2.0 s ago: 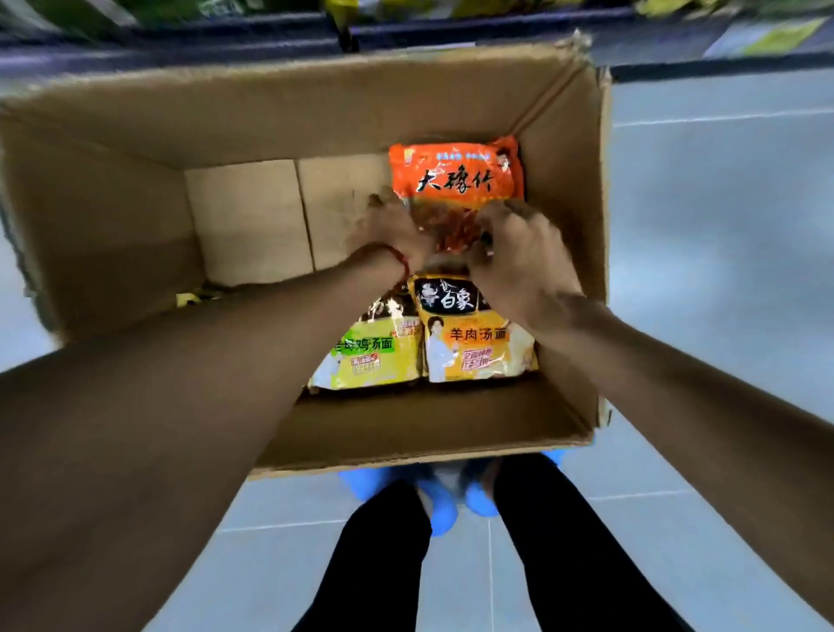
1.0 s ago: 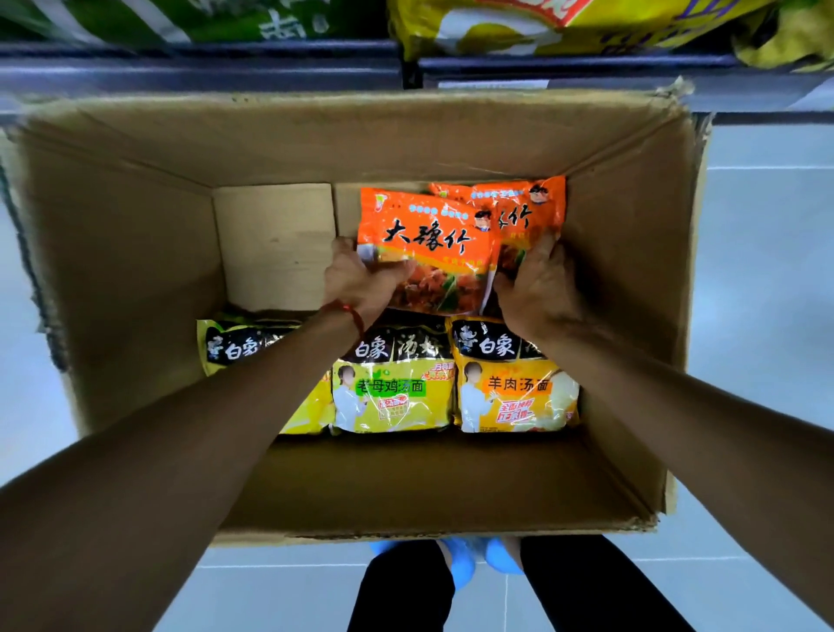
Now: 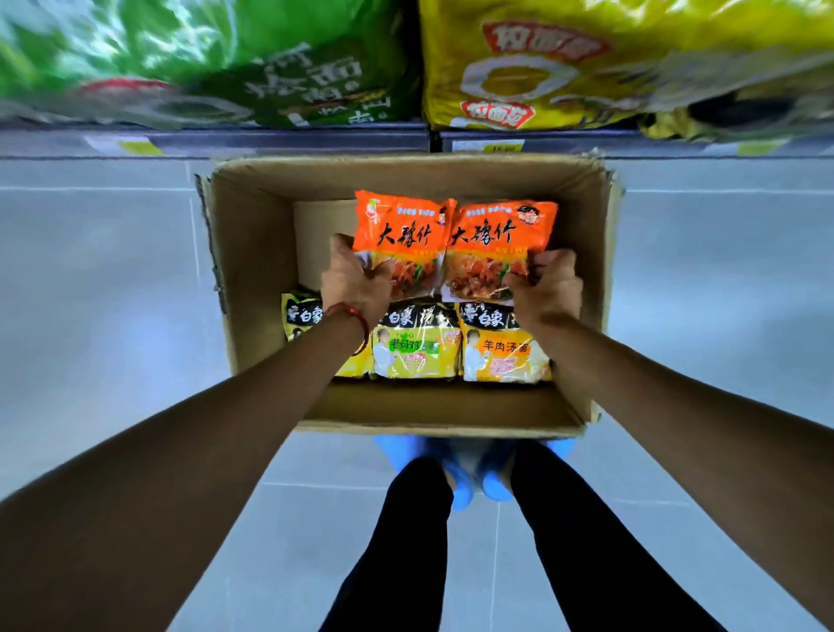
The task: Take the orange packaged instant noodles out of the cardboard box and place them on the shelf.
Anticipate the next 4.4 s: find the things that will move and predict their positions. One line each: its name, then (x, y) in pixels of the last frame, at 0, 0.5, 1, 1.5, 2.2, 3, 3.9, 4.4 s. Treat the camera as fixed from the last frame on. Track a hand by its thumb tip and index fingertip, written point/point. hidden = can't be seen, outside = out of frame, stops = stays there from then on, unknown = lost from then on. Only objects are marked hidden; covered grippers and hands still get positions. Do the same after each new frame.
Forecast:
orange instant noodle packet: (403, 244) (393, 547) hidden hidden hidden hidden hidden hidden
orange instant noodle packet: (496, 249) (693, 433) hidden hidden hidden hidden hidden hidden
left hand: (389, 260)/(358, 252) (363, 448)/(286, 429) unknown
right hand: (509, 274)/(536, 260) (735, 499)/(759, 454) unknown

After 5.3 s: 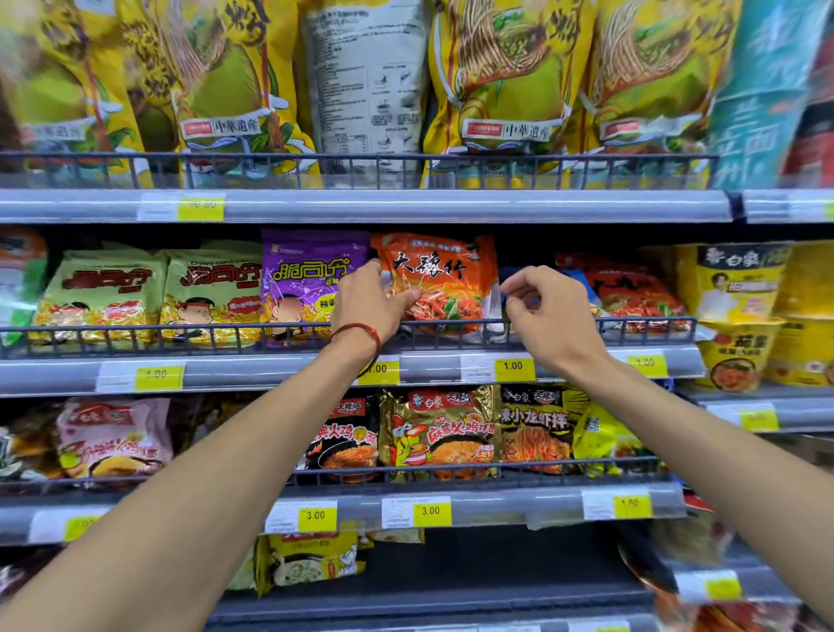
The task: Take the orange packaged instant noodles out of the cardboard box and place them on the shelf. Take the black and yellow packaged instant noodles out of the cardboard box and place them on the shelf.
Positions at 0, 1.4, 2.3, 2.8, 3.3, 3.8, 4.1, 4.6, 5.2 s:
orange instant noodle packet: (438, 283) (396, 315) hidden hidden hidden hidden hidden hidden hidden
left hand: (422, 286)/(382, 273) (170, 591)/(187, 572) outside outside outside outside outside outside outside
right hand: (515, 298)/(501, 297) (231, 569)/(227, 561) outside outside outside outside outside outside outside

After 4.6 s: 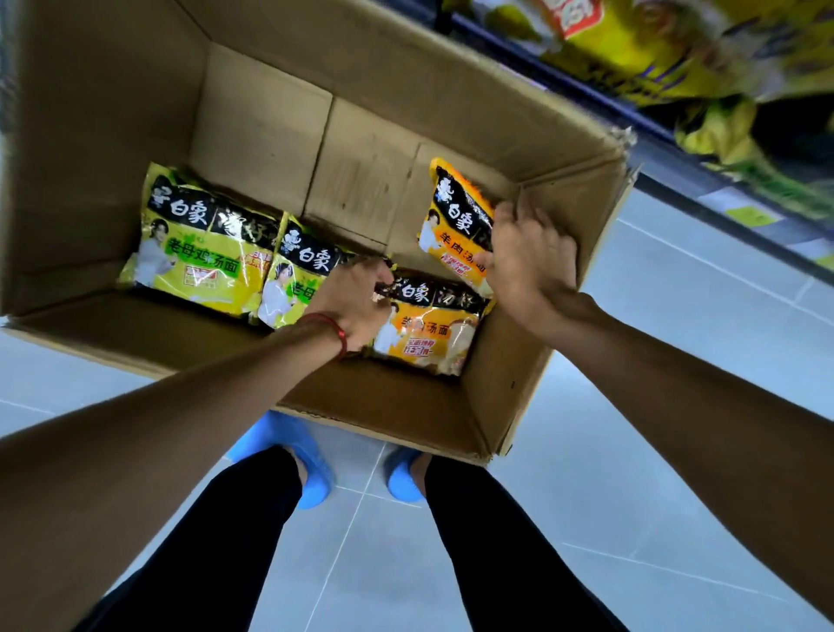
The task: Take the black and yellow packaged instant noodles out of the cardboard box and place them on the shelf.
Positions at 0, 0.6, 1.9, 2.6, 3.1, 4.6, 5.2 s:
black and orange-yellow mutton noodle packet: (464, 229) (468, 217) (669, 305) hidden hidden hidden hidden
black and orange-yellow mutton noodle packet: (427, 323) (431, 325) (585, 493) hidden hidden hidden hidden
left hand: (389, 298)/(392, 278) (424, 304)/(416, 267) (498, 515)/(514, 423) unknown
right hand: (478, 254)/(506, 217) (487, 230)/(507, 185) (700, 375)/(729, 261) unknown

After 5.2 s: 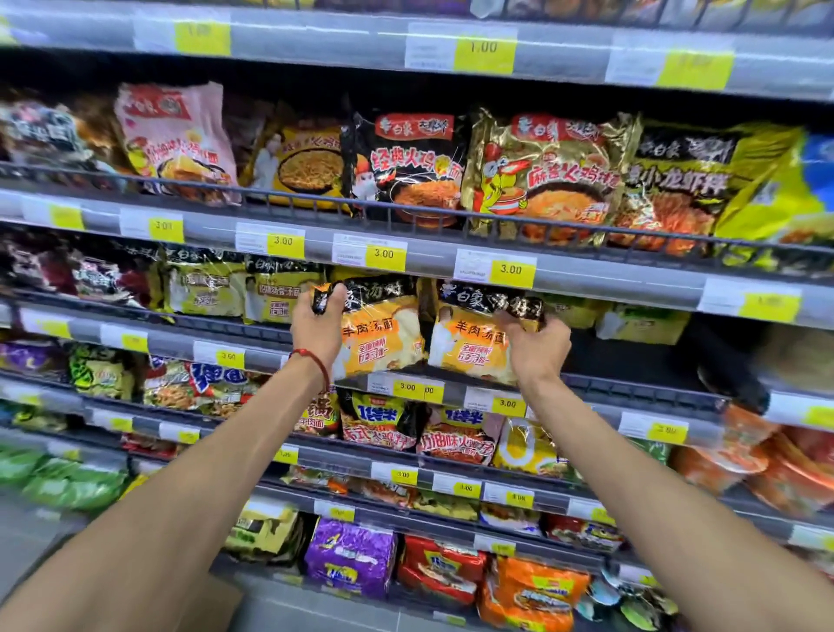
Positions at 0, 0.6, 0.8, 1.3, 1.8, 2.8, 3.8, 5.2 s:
black and orange-yellow mutton noodle packet: (483, 332) (476, 317) (476, 315) (485, 309) hidden hidden hidden hidden
black and orange-yellow mutton noodle packet: (374, 326) (388, 315) (395, 316) (419, 316) (461, 319) (460, 314) hidden hidden
left hand: (340, 281)/(301, 286) (382, 278)/(356, 303) (378, 301)/(360, 298) (413, 298)/(397, 295) (460, 325)/(421, 286) (407, 337)/(391, 327) outside outside
right hand: (503, 314)/(517, 316) (477, 331)/(515, 308) (472, 323)/(500, 309) (473, 333)/(493, 316) (513, 335)/(502, 329) (466, 359)/(454, 349) (38, 593)/(30, 589) outside

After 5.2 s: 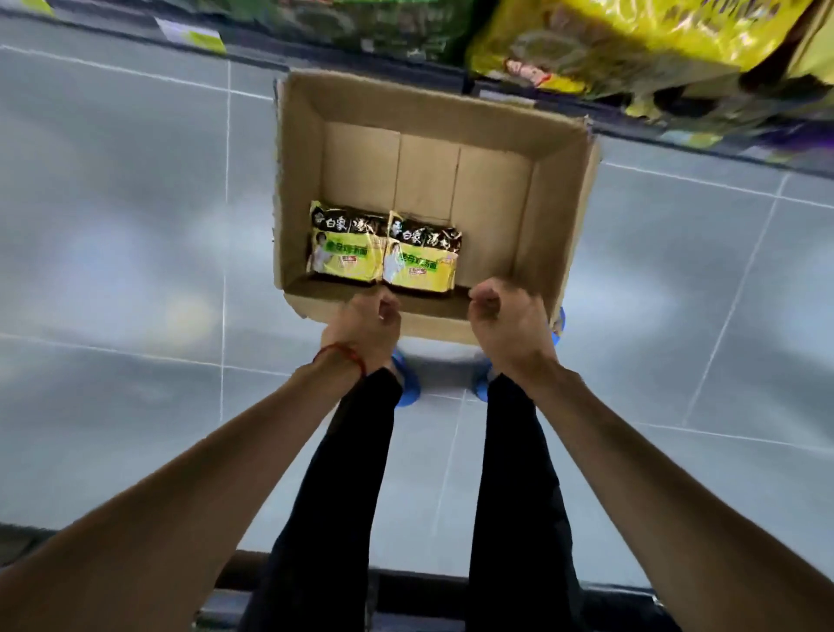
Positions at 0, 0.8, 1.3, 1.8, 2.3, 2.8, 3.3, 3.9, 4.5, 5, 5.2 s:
black and yellow-green chicken noodle packet: (421, 254) (424, 254) (425, 254) (438, 257) (476, 252) (493, 247) (530, 245) outside hidden hidden hidden
black and yellow-green chicken noodle packet: hidden hidden hidden hidden (420, 257) (443, 263) (437, 258) (738, 474) hidden hidden hidden
left hand: (393, 309)/(401, 310) (387, 259)/(396, 263) (395, 259)/(402, 259) (396, 263)/(397, 257) (418, 269)/(393, 251) (441, 266)/(408, 258) (434, 266)/(399, 261) (735, 543)/(592, 462) unknown
right hand: (480, 303)/(469, 299) (417, 273)/(452, 263) (426, 264)/(453, 254) (441, 264)/(472, 259) (472, 260)/(500, 253) (490, 256)/(519, 246) (536, 259)/(566, 238) outside unknown

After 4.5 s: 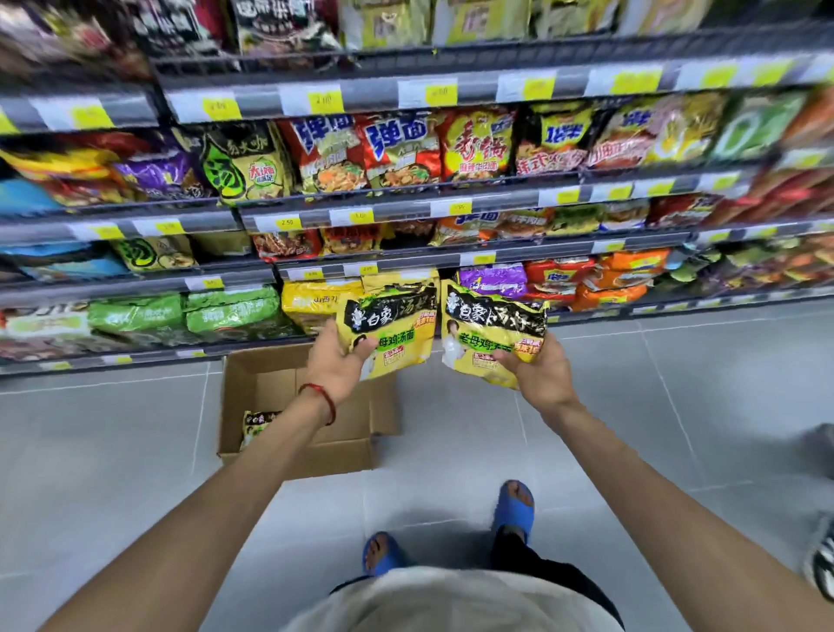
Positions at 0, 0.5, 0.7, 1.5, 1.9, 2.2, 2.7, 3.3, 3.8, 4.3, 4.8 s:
black and yellow-green chicken noodle packet: (491, 334) (691, 240) (726, 199) outside outside outside outside outside outside hidden hidden
black and yellow-green chicken noodle packet: (390, 327) (590, 216) (638, 174) (733, 19) (777, 3) outside outside outside outside outside outside
left hand: (382, 332)/(353, 335) (588, 216)/(536, 221) (626, 175)/(598, 182) (726, 12)/(664, 7) outside/(718, 7) outside outside outside outside outside outside
right hand: (491, 358)/(513, 337) (677, 255)/(690, 247) (719, 222)/(735, 209) outside outside outside outside outside (810, 6)/(812, 14) (818, 10)/(807, 13) (822, 11)/(813, 8)

